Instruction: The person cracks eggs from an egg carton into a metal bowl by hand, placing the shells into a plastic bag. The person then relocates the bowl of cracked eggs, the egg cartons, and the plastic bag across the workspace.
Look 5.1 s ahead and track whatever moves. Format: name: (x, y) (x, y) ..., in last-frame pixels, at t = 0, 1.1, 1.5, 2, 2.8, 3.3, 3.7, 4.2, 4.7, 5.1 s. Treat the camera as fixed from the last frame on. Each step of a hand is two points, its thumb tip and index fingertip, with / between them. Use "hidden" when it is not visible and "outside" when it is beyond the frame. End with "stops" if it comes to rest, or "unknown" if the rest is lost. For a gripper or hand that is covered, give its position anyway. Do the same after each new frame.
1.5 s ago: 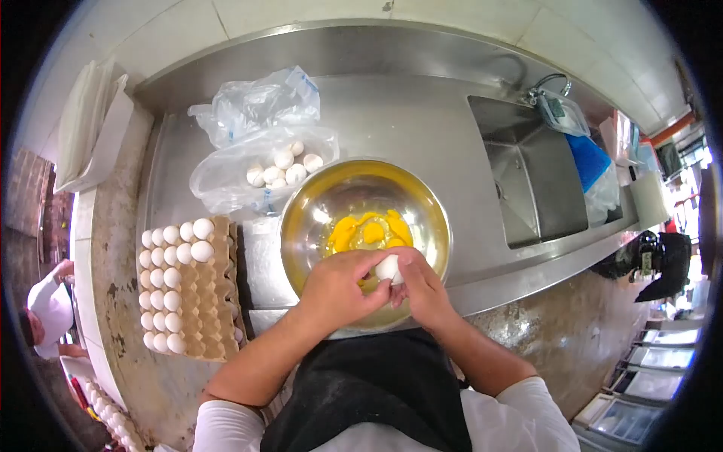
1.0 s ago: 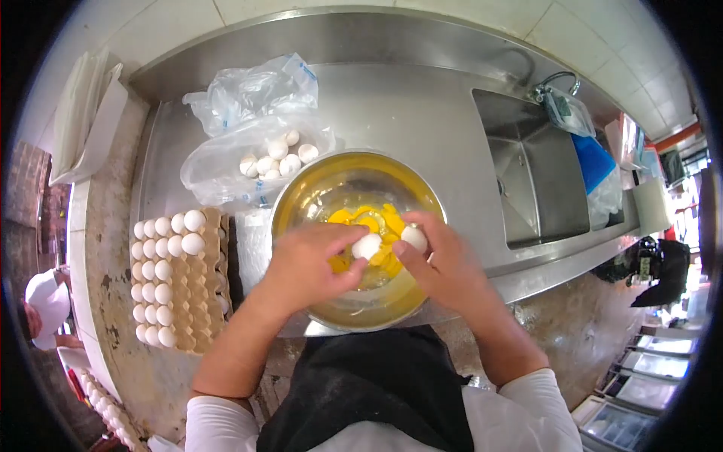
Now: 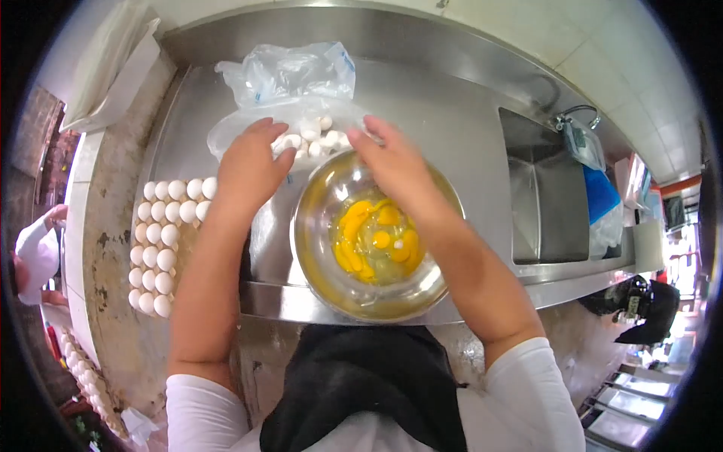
white egg: (204, 210) (204, 210) (204, 210) (202, 212) (406, 288) (447, 328) (452, 318) (407, 288) (398, 262) (412, 245)
white egg: (189, 211) (189, 211) (189, 211) (185, 208) (179, 202) (271, 281) (314, 319) (373, 294) (372, 265) (374, 252)
left hand: (285, 151)/(277, 127) (254, 258)/(249, 229) (259, 295)/(251, 266) (175, 235)/(167, 211) (176, 212)/(168, 192) (267, 251)/(283, 260) (340, 328)/(352, 297) (402, 309)/(411, 280) (394, 272)/(398, 247) (401, 258)/(406, 214)
right hand: (360, 129)/(357, 139) (402, 244)/(406, 236) (305, 154)/(301, 129) (198, 224)/(193, 205) (423, 290)/(393, 296) (438, 335)/(460, 324) (449, 330)/(468, 311) (433, 282)/(405, 277) (421, 253)/(407, 252) (420, 244)/(411, 232)

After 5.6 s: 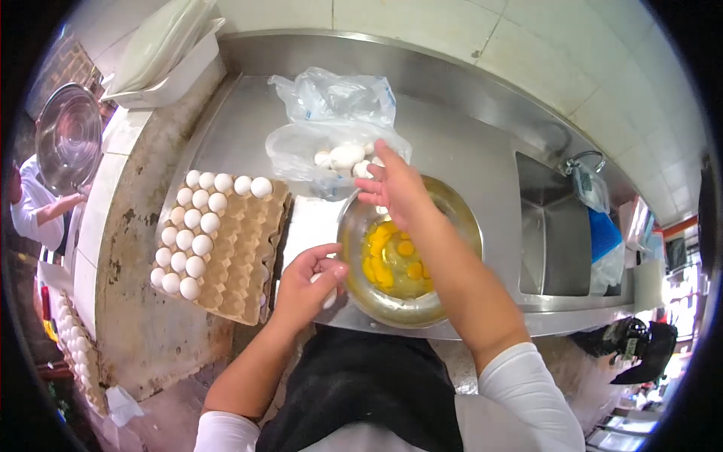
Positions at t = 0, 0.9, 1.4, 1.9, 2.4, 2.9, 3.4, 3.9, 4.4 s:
white egg: (325, 290) (462, 342) (469, 329) (471, 331) (440, 287) (428, 270) (443, 252) (397, 199) hidden
white egg: (243, 184) (243, 184) (243, 184) (243, 184) (243, 184) (243, 184) (243, 184) (243, 184) (251, 202)
left hand: (345, 269)/(338, 246) (389, 317)/(399, 307) (402, 328)/(410, 305) (417, 309)/(425, 285) (431, 299)/(446, 271) (419, 276)/(427, 255) (423, 261)/(436, 233) (388, 251)/(383, 209) (234, 193)/(237, 169)
right hand: (380, 144)/(378, 150) (455, 348)/(474, 335) (460, 335)/(477, 322) (461, 339)/(482, 325) (451, 282)/(437, 273) (444, 259)/(424, 262) (447, 250)/(450, 240) (410, 186)/(388, 189) (256, 189)/(255, 181)

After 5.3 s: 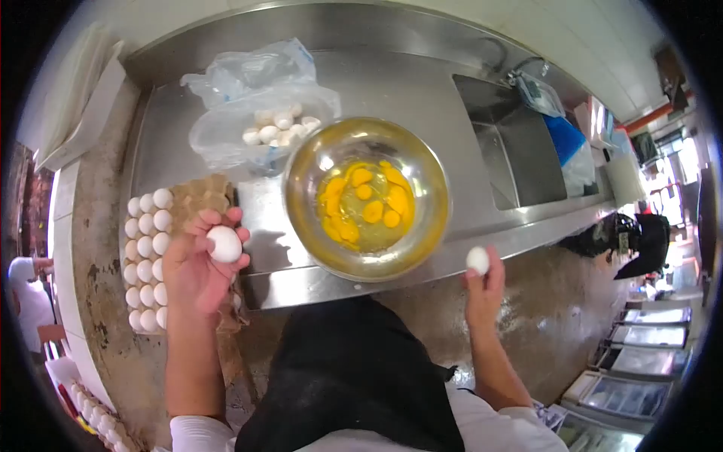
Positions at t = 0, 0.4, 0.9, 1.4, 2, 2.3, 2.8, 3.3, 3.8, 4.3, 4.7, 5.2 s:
white egg: (478, 261) (451, 275) (404, 239) (390, 224) (385, 220) (382, 223) (388, 225) (393, 186) hidden hidden hidden hidden
white egg: (224, 244) (306, 272) (376, 243) (370, 227) (364, 220) (360, 222) (350, 217) (318, 204) (282, 189) (411, 217) (455, 273) (457, 266)
left hand: (201, 230)/(214, 210) (318, 248)/(329, 224) (404, 247)/(406, 214) (392, 224)/(388, 198) (384, 215)/(380, 195) (378, 218)/(376, 201) (364, 213)/(363, 196) (307, 163)/(299, 149) (251, 152)/(263, 151) (327, 260)/(316, 223) (307, 304)/(308, 286) (372, 288)/(374, 255)
right hand: (471, 265)/(476, 249) (448, 280)/(464, 261) (427, 218)/(397, 221) (409, 198)/(388, 209) (400, 192)/(380, 206) (396, 194)/(377, 209) (401, 200)/(389, 209) (386, 185)/(388, 174) (299, 200)/(286, 155) (398, 232)/(396, 196) (448, 280)/(467, 260) (454, 270)/(466, 253)

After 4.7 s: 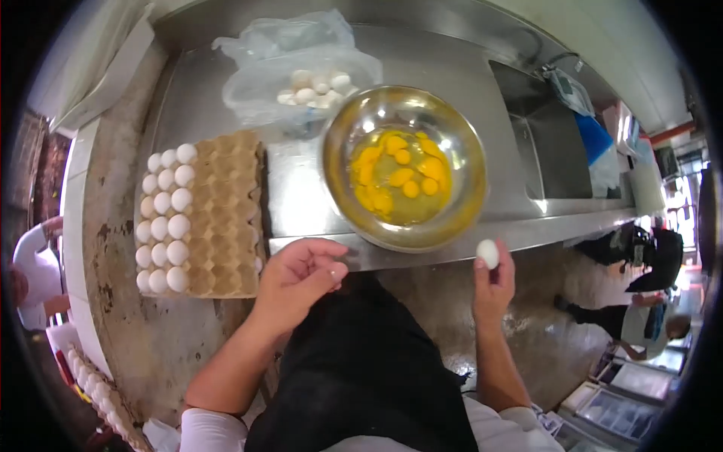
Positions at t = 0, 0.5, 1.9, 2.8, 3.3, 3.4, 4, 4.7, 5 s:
white egg: (488, 253) (491, 245) (430, 168) hidden hidden hidden hidden hidden hidden
white egg: (177, 279) (177, 279) (177, 279) (177, 279) (247, 282) (265, 282) (385, 277) (480, 250) (445, 215)
white egg: (159, 280) (159, 280) (159, 280) (159, 280) (167, 273) (169, 272) (182, 260) (333, 266) (405, 218)
left hand: (340, 267)/(343, 248) (412, 255)/(416, 219) (411, 179)/(417, 156) (224, 224)/(203, 187) (153, 285)/(154, 269) (156, 285)/(154, 268) (174, 273)/(168, 235) (356, 251)/(377, 224) (444, 227)/(448, 187)
right hand: (482, 258)/(500, 241) (487, 249)/(500, 233) (439, 158)/(431, 158) (298, 88)/(320, 63) (174, 285)/(169, 266) (177, 280)/(170, 265) (400, 269)/(380, 259) (474, 255)/(491, 237) (469, 199)/(436, 197)

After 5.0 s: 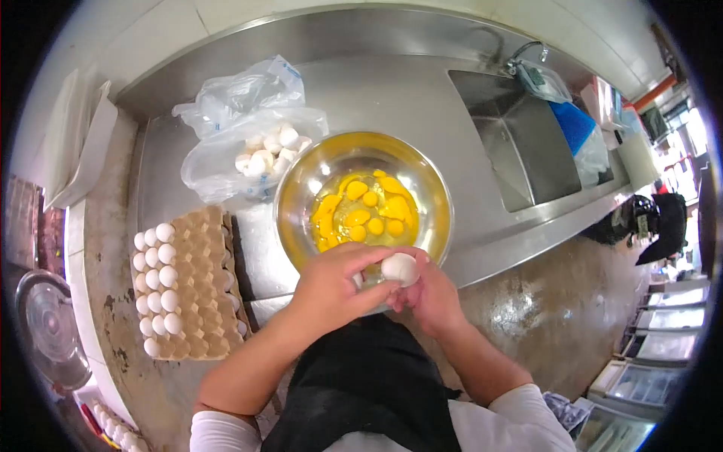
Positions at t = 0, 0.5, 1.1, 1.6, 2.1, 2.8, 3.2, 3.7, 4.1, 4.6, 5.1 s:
white egg: (399, 269) (387, 248) (378, 241) (363, 221) hidden hidden hidden hidden hidden hidden hidden
white egg: (357, 280) hidden hidden hidden (243, 249) (468, 287) (453, 290) (411, 264) (387, 243) (376, 235) (380, 190)
left hand: (391, 289)/(391, 249) (382, 258)/(379, 232) (371, 241)/(374, 222) (353, 221)/(350, 201) (225, 201)/(235, 193) (354, 318)/(354, 285) (342, 309)/(338, 282) (400, 285)/(402, 247) (378, 251)/(376, 224) (356, 236)/(362, 218) (244, 180)/(242, 169)
right hand: (421, 251)/(389, 253) (404, 229)/(383, 237) (394, 227)/(385, 238) (365, 203)/(356, 213) (298, 231)/(303, 192) (484, 278)/(459, 272) (446, 299)/(463, 278) (432, 251)/(403, 248) (403, 221)/(377, 230) (389, 212)/(374, 227) (374, 195)/(373, 176)

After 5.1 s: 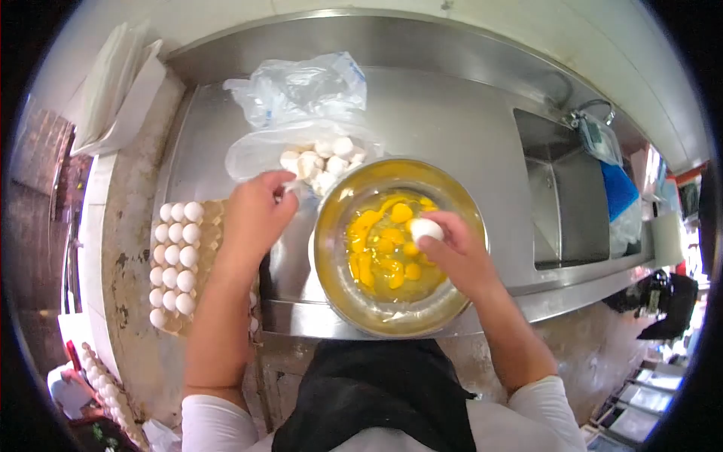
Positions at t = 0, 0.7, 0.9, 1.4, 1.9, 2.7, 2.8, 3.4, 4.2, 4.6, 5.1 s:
white egg: (185, 303) (185, 303) (185, 303) (271, 335) (404, 358) (475, 334) (462, 329) (427, 279) (410, 280) (383, 269) hidden
white egg: (171, 299) (171, 299) (171, 299) (168, 303) (230, 342) (361, 334) (389, 330) (397, 281) (373, 285) (329, 309) (294, 229)
left hand: (290, 190)/(289, 176) (158, 266)/(153, 247) (158, 311)/(158, 291) (166, 314)/(162, 296) (222, 365)/(228, 322) (394, 357)/(404, 323) (423, 354)/(435, 319) (422, 290)/(427, 263) (405, 290)/(408, 244) (356, 306)/(339, 256) (278, 190)/(290, 198)
right hand: (420, 239)/(423, 217) (290, 199)/(296, 171) (218, 297)/(214, 278) (177, 307)/(177, 295) (411, 365)/(405, 344) (493, 338)/(484, 317) (494, 325)/(463, 310) (449, 268)/(424, 270) (425, 271)/(407, 264) (395, 253)/(366, 257) (320, 149)/(339, 122)

